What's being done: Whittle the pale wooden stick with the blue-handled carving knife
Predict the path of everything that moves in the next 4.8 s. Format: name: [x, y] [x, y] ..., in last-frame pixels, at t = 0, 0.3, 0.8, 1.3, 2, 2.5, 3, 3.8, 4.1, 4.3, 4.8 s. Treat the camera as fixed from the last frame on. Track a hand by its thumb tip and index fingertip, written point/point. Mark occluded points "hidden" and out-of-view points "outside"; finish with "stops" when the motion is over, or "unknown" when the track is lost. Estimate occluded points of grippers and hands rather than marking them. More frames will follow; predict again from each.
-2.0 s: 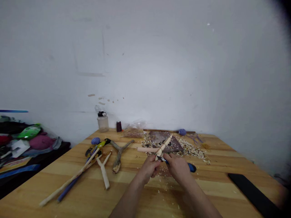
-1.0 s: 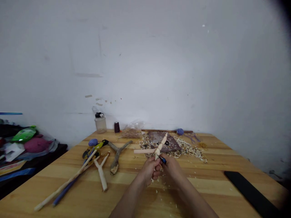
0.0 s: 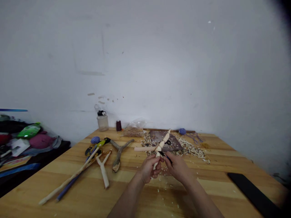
pale Y-shaped carved wooden stick: [159, 149] [158, 149] [158, 150] [156, 156] [138, 144] [143, 149] [145, 153] [148, 159] [159, 165] [167, 161] [164, 158]
blue-handled carving knife: [169, 160] [171, 161] [178, 155] [180, 155] [168, 159] [170, 158] [166, 157] [166, 157] [176, 157] [184, 155] [181, 156]
left hand: [160, 157]/[161, 160] [160, 157]/[161, 161] [158, 153]/[161, 157] [158, 162]/[155, 161] [139, 143]/[143, 144] [139, 144]/[146, 150] unknown
right hand: [165, 157]/[165, 162] [166, 157]/[163, 161] [173, 151]/[172, 148] [173, 152]/[173, 152] [160, 156]/[159, 154] [163, 154]/[163, 154] [162, 156]/[161, 154] [160, 157]/[161, 151] [170, 149]/[171, 153] [178, 146]/[179, 150] [177, 146]/[175, 149]

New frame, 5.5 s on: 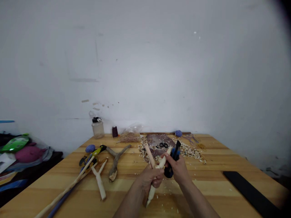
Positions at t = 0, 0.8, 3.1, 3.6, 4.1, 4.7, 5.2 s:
pale Y-shaped carved wooden stick: [155, 169] [158, 169] [162, 159] [164, 158] [173, 151] [171, 152] [163, 159]
blue-handled carving knife: [173, 159] [170, 163] [178, 158] [180, 157] [191, 154] [189, 155] [178, 159]
left hand: [164, 169]/[165, 168] [158, 162]/[164, 172] unknown
right hand: [166, 154]/[164, 157] [160, 160]/[162, 160] [174, 149]/[175, 147] [176, 148]/[177, 146] [188, 145]/[188, 144] [186, 145]/[185, 144] [175, 149]/[175, 147]

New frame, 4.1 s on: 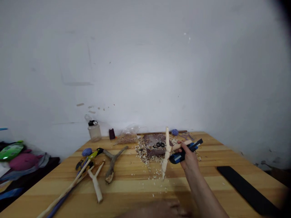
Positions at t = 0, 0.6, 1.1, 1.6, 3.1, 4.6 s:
pale Y-shaped carved wooden stick: [168, 150] [166, 151] [158, 159] [143, 170] [146, 167] [143, 169]
blue-handled carving knife: [185, 152] [183, 153] [173, 157] [167, 162] [159, 166] [160, 166]
left hand: outside [141, 217]/[154, 207] [159, 161]/[160, 157] [139, 157]/[148, 165] [150, 170]/[149, 172] [152, 172]/[146, 175]
right hand: [182, 143]/[182, 142] [180, 143]/[180, 142] [170, 148]/[170, 146] [166, 149]/[162, 157] [154, 166]/[156, 169] [154, 166]/[154, 169]

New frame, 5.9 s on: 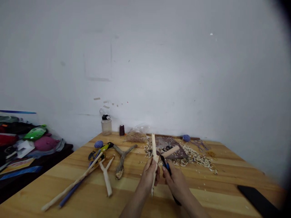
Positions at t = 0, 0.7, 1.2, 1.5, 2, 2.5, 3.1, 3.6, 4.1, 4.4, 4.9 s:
pale Y-shaped carved wooden stick: [156, 160] [155, 162] [154, 163] [154, 163] [154, 163] [154, 165] [152, 165] [155, 163] stops
blue-handled carving knife: [169, 173] [167, 172] [174, 177] [174, 177] [166, 172] [166, 171] [164, 171] [169, 171] [175, 177] [176, 178] [176, 181]
left hand: [155, 160]/[158, 161] [157, 161]/[158, 164] [157, 163]/[158, 166] [155, 163]/[157, 167] [158, 166]/[157, 166] [163, 166]/[159, 168] [162, 164]/[159, 169] [156, 162]/[158, 166] [156, 163]/[156, 166] [156, 163]/[155, 166] [158, 165]/[156, 166]
right hand: [164, 168]/[164, 169] [164, 169]/[161, 165] [167, 170]/[161, 165] [167, 171]/[161, 165] [163, 169]/[160, 168] [163, 170]/[161, 171] [162, 172]/[159, 169] [165, 169]/[163, 166] [168, 171]/[163, 167] [170, 174]/[162, 167] [171, 174]/[164, 169]

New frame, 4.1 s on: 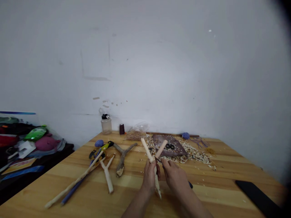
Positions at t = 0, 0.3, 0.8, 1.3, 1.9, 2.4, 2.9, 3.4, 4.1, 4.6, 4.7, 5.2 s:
blue-handled carving knife: [174, 173] [175, 174] [176, 177] [176, 179] [174, 173] [176, 173] [176, 173] [176, 175] [170, 173] [167, 167] stops
left hand: [155, 160]/[156, 163] [156, 160]/[155, 163] [158, 162]/[156, 163] [158, 163]/[158, 165] [159, 160]/[160, 162] [155, 158]/[156, 163] [159, 166]/[157, 165] [159, 168]/[158, 164] [160, 165]/[159, 165] [153, 157]/[158, 165] stops
right hand: [167, 168]/[162, 164] [170, 171]/[162, 164] [170, 171]/[164, 166] [169, 171]/[163, 167] [166, 162]/[163, 162] [169, 168]/[164, 164] [171, 170]/[164, 165] [170, 170]/[164, 165] [164, 166]/[161, 166] [165, 165]/[162, 163] [165, 164]/[162, 162] [164, 166]/[162, 163]

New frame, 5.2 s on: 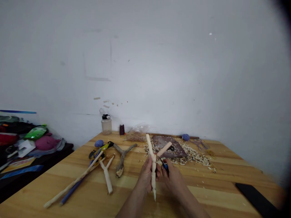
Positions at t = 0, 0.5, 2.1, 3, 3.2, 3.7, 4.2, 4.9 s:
blue-handled carving knife: [166, 168] [166, 168] [168, 174] [167, 167] [166, 168] [172, 172] [173, 173] [172, 174]

